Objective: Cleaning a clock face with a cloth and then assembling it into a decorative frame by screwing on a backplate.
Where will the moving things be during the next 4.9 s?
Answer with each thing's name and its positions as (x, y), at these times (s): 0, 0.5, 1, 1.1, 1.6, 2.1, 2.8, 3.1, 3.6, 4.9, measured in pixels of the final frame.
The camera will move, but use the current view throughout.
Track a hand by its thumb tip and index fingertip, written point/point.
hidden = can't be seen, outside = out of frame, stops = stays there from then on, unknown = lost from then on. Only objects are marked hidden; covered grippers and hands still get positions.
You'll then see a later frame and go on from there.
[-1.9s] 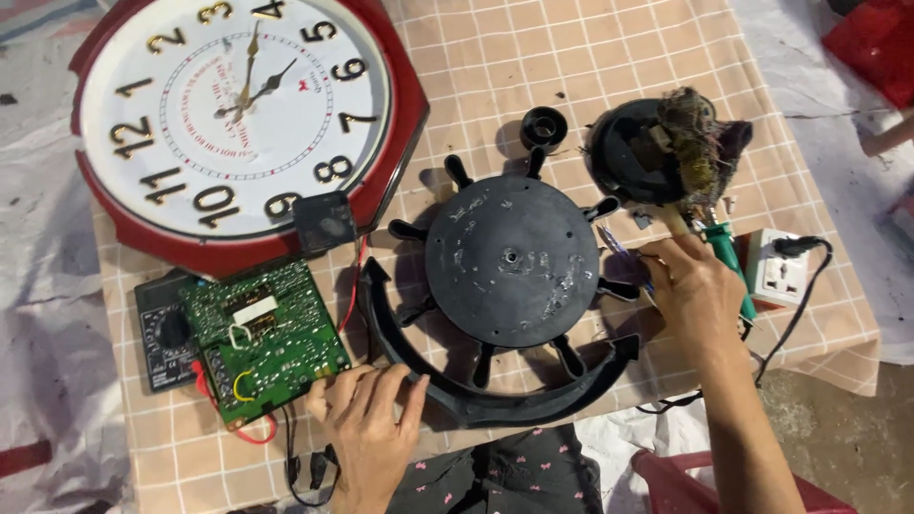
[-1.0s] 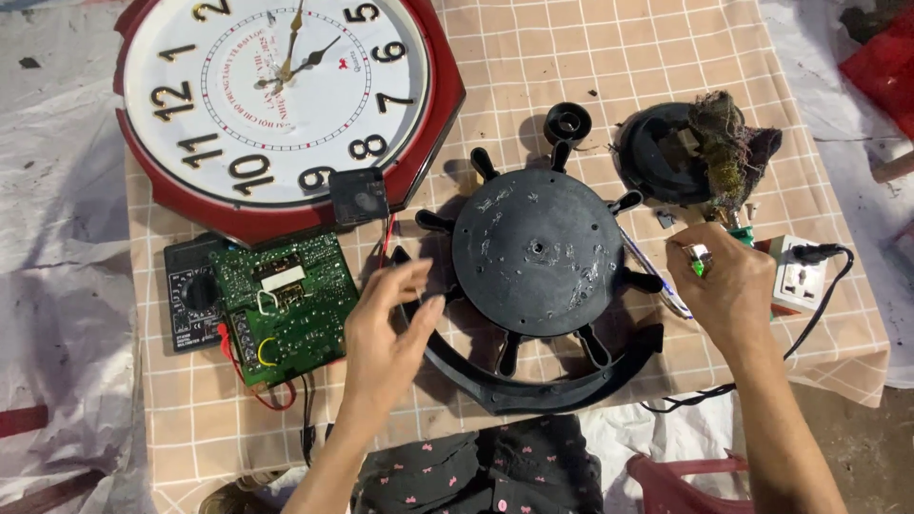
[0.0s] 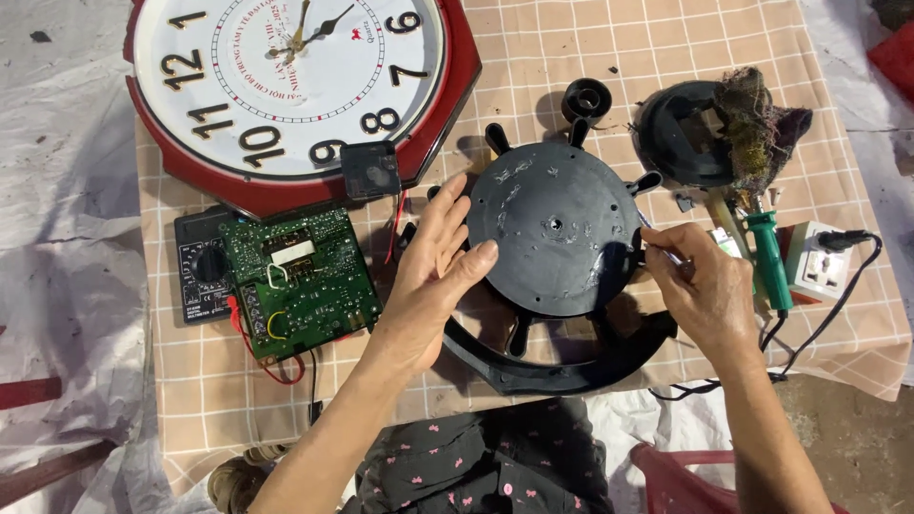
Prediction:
small screwdriver with red and black handle: (677, 260) (675, 260) (675, 260) (674, 260) (673, 262) (674, 262) (661, 275) (657, 292) (651, 322) (650, 327)
left hand: (494, 246)/(461, 177) (473, 242)/(453, 182) (475, 253)/(458, 199) (478, 254)/(461, 199) (520, 304)/(517, 250) (514, 302)/(515, 274) (511, 287)/(511, 294) (510, 285)/(514, 286) (494, 292)/(514, 286) (512, 301)/(516, 293)
right hand: (657, 252)/(648, 241) (655, 250)/(647, 246) (654, 253)/(656, 255) (654, 253)/(653, 256) (653, 252)/(651, 253) (652, 256)/(653, 256) (637, 271)/(640, 260) (565, 303)/(562, 300) (563, 305)/(536, 296) (539, 306)/(538, 311)

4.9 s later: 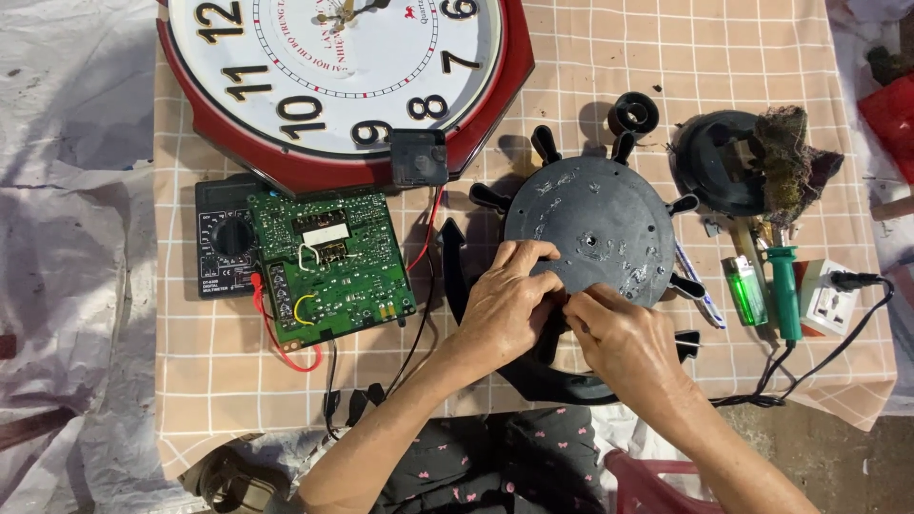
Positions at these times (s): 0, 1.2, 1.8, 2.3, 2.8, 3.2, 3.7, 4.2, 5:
small screwdriver with red and black handle: (687, 344) (650, 339) (611, 332) (599, 321) (603, 319) (601, 318) (600, 317) (597, 316) (611, 297)
left hand: (547, 305)/(552, 298) (543, 299)/(552, 313) (557, 292)/(561, 308) (550, 308)/(558, 310) (544, 295)/(563, 310) (567, 306)/(567, 312) (572, 299)/(568, 314) (550, 307)/(564, 311) (585, 306)/(576, 315)
right hand: (573, 313)/(572, 318) (674, 329)/(651, 321) (652, 328)/(617, 337) (618, 314)/(602, 320) (629, 321)/(621, 315) (626, 316)/(617, 314) (630, 310)/(622, 310) (613, 308)/(626, 316) (633, 329)/(624, 284)

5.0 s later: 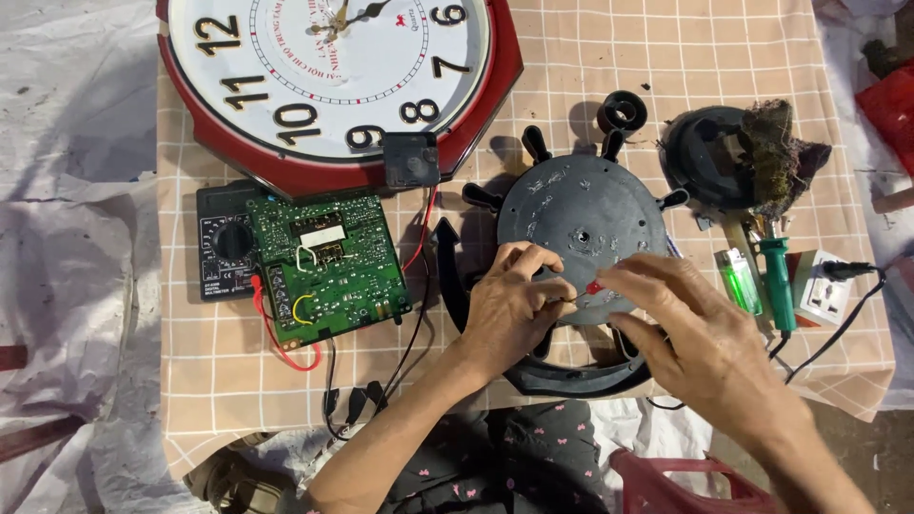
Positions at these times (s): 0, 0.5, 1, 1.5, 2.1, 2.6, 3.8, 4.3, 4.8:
small screwdriver with red and black handle: (593, 288) (589, 311) (589, 308) (587, 312) (601, 310) (590, 313) (613, 319) (617, 343) (622, 383)
left hand: (573, 300)/(563, 309) (549, 306)/(566, 297) (575, 306)/(570, 315) (541, 295)/(564, 284) (565, 308)/(572, 314) (562, 308)/(568, 314) (570, 311)/(568, 308) (567, 315)/(567, 311) (568, 325)/(567, 320)
right hand: (615, 319)/(604, 274) (586, 326)/(608, 317) (599, 304)/(657, 309) (596, 315)/(629, 316) (675, 300)/(626, 307) (654, 319)/(600, 300) (620, 319)/(649, 314) (675, 333)/(632, 330) (678, 367)/(653, 378)

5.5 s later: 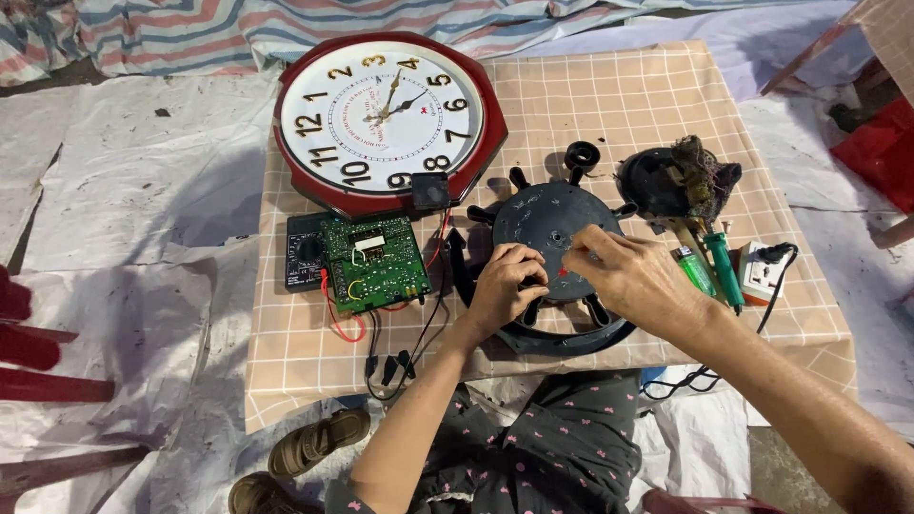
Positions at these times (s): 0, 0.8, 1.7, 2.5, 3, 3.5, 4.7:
small screwdriver with red and black handle: (563, 271) (561, 265) (547, 244) (552, 247) (545, 244) hidden hidden
left hand: (547, 291)/(542, 283) (546, 284)/(542, 283) (541, 281)/(540, 277) (539, 273)/(541, 269) (550, 261)/(553, 243) (564, 250)/(569, 245) (563, 257)/(573, 251)
right hand: (586, 255)/(583, 269) (564, 257)/(592, 268) (566, 252)/(571, 254) (590, 263)/(556, 234) (548, 247)/(570, 238) (577, 234)/(563, 236) (567, 256)/(548, 230)

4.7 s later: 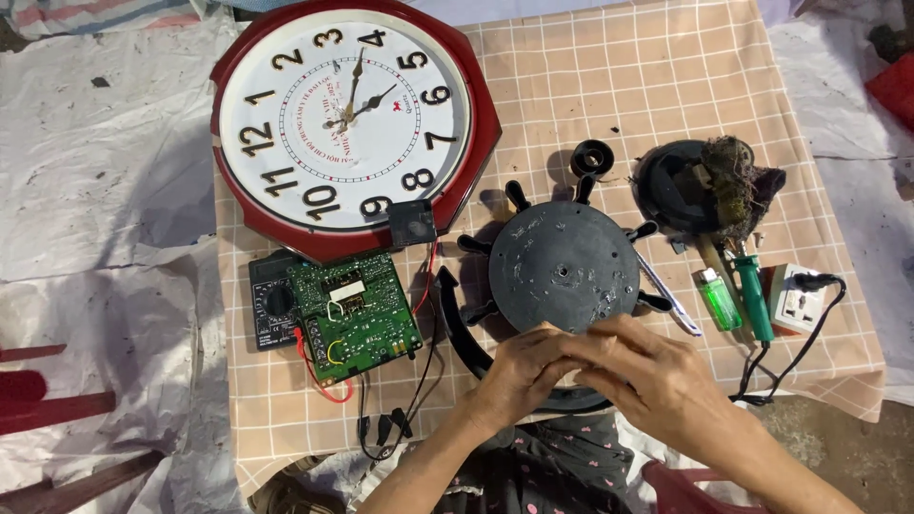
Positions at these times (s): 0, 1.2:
right hand: (582, 369)/(559, 340) (574, 351)/(567, 338)

